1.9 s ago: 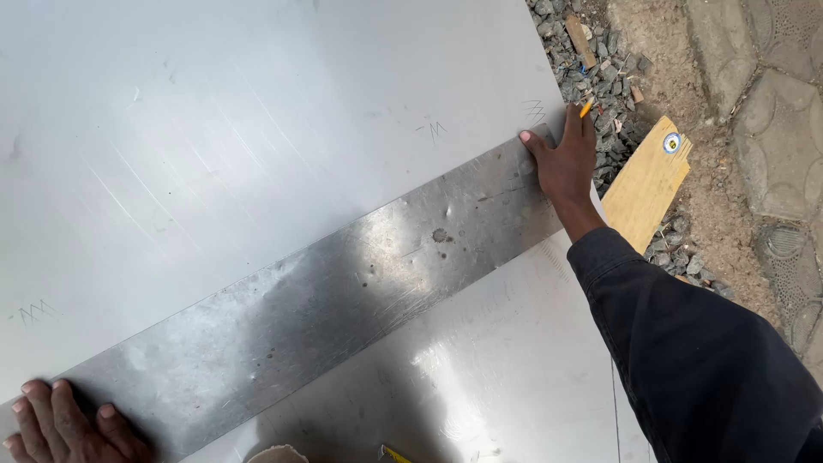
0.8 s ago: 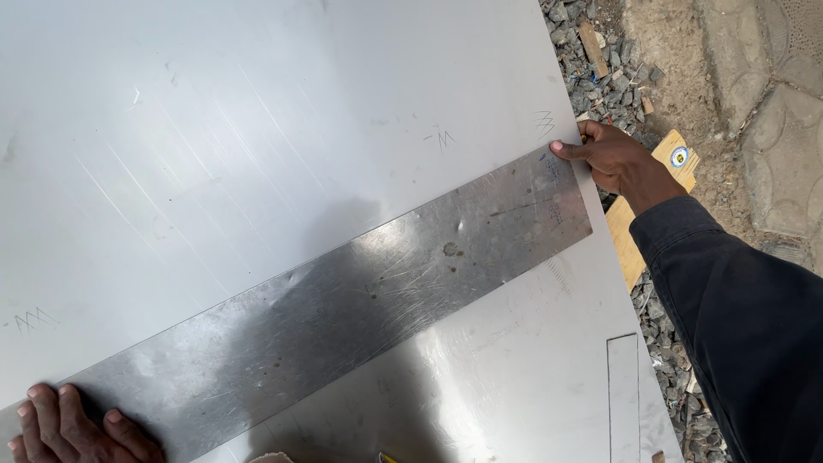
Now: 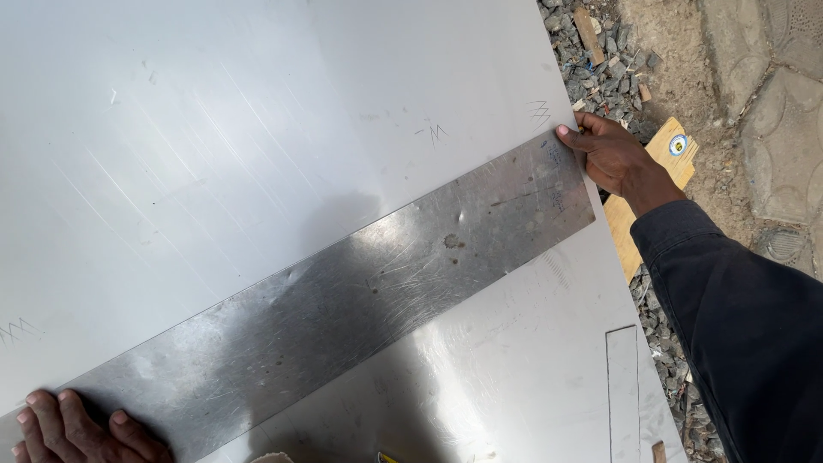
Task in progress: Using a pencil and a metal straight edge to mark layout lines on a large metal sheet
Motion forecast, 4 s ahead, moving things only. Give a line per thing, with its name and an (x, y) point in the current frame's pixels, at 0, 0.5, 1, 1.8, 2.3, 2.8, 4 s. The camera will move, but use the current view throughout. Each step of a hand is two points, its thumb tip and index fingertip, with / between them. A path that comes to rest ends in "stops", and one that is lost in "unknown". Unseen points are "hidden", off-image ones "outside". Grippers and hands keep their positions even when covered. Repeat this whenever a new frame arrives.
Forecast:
left hand: (115, 415)/(65, 390) (116, 413)/(66, 388) (120, 412)/(70, 386) (122, 421)/(72, 400) (121, 408)/(75, 385) (127, 403)/(81, 379) (132, 403)/(85, 380)
right hand: (564, 131)/(558, 114) (558, 132)/(560, 115) (556, 130)/(567, 114) (555, 130)/(564, 134) (565, 122)/(569, 115) (568, 113)/(572, 112) (576, 116)/(578, 104)

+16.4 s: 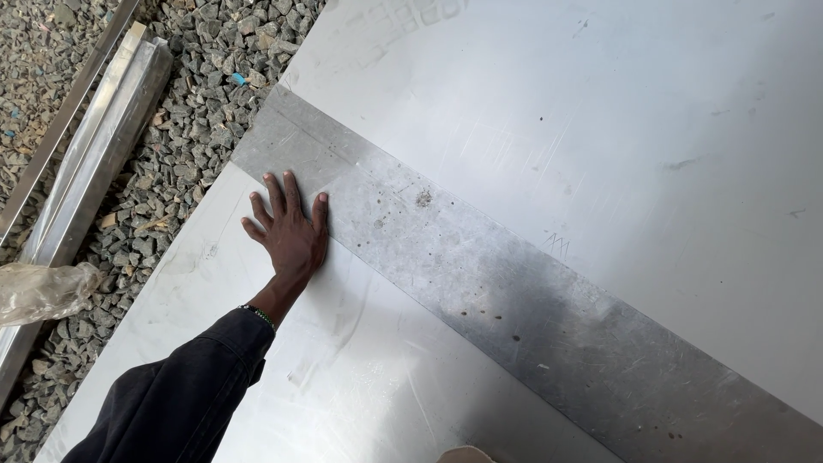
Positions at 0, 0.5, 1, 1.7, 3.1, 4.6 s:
long flat metal straight edge: (604, 373) (604, 366) (596, 360) (400, 243) (394, 238) (596, 371)
short yellow pencil: hidden hidden hidden (302, 94) (295, 92) (467, 182)

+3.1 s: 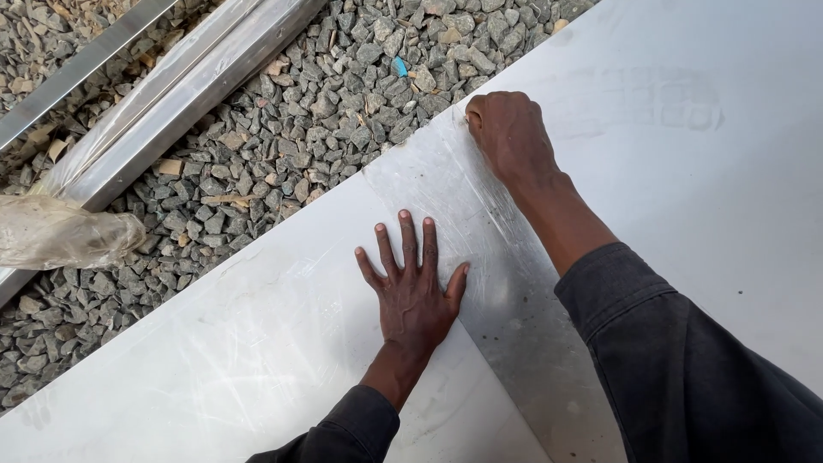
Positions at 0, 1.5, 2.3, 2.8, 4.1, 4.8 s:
long flat metal straight edge: (553, 373) outside outside outside outside outside
short yellow pencil: (467, 118) (660, 348) hidden hidden hidden outside
left hand: (468, 269)/(429, 222) (469, 268)/(428, 222) (626, 443)/(605, 357) (635, 444)/(602, 354) outside outside
right hand: (485, 117)/(488, 134) (670, 352)/(652, 336) (675, 403)/(678, 424) outside outside outside

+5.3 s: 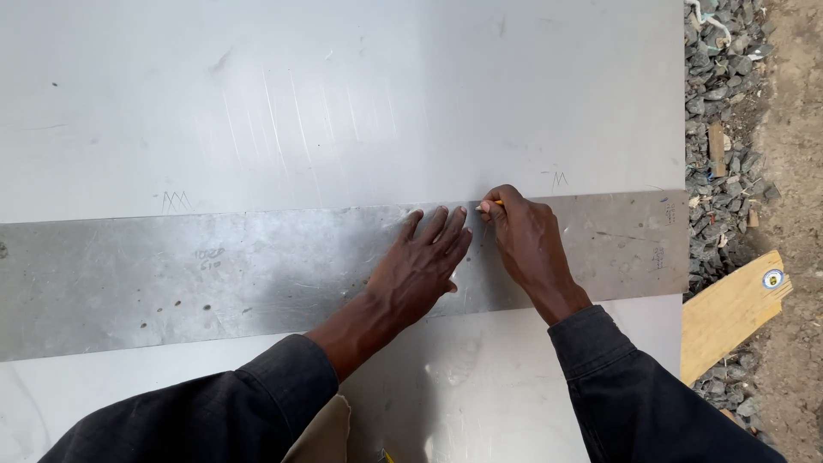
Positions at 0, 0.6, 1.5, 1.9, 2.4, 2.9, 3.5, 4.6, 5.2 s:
long flat metal straight edge: (251, 275) (255, 274) (261, 274) (259, 277) (257, 279) (259, 279) (255, 279) (278, 278) (270, 278)
short yellow pencil: (492, 205) (577, 196) (674, 186) (676, 187) (677, 185) (679, 182) hidden (697, 221) (692, 219)
right hand: (486, 202)/(483, 205) (549, 182)/(557, 203) (668, 183)/(666, 189) (679, 182)/(678, 187) (690, 188)/(685, 196) (673, 178)/(665, 189) (634, 200)/(627, 212) (674, 217)/(684, 205) (675, 206)/(684, 201)

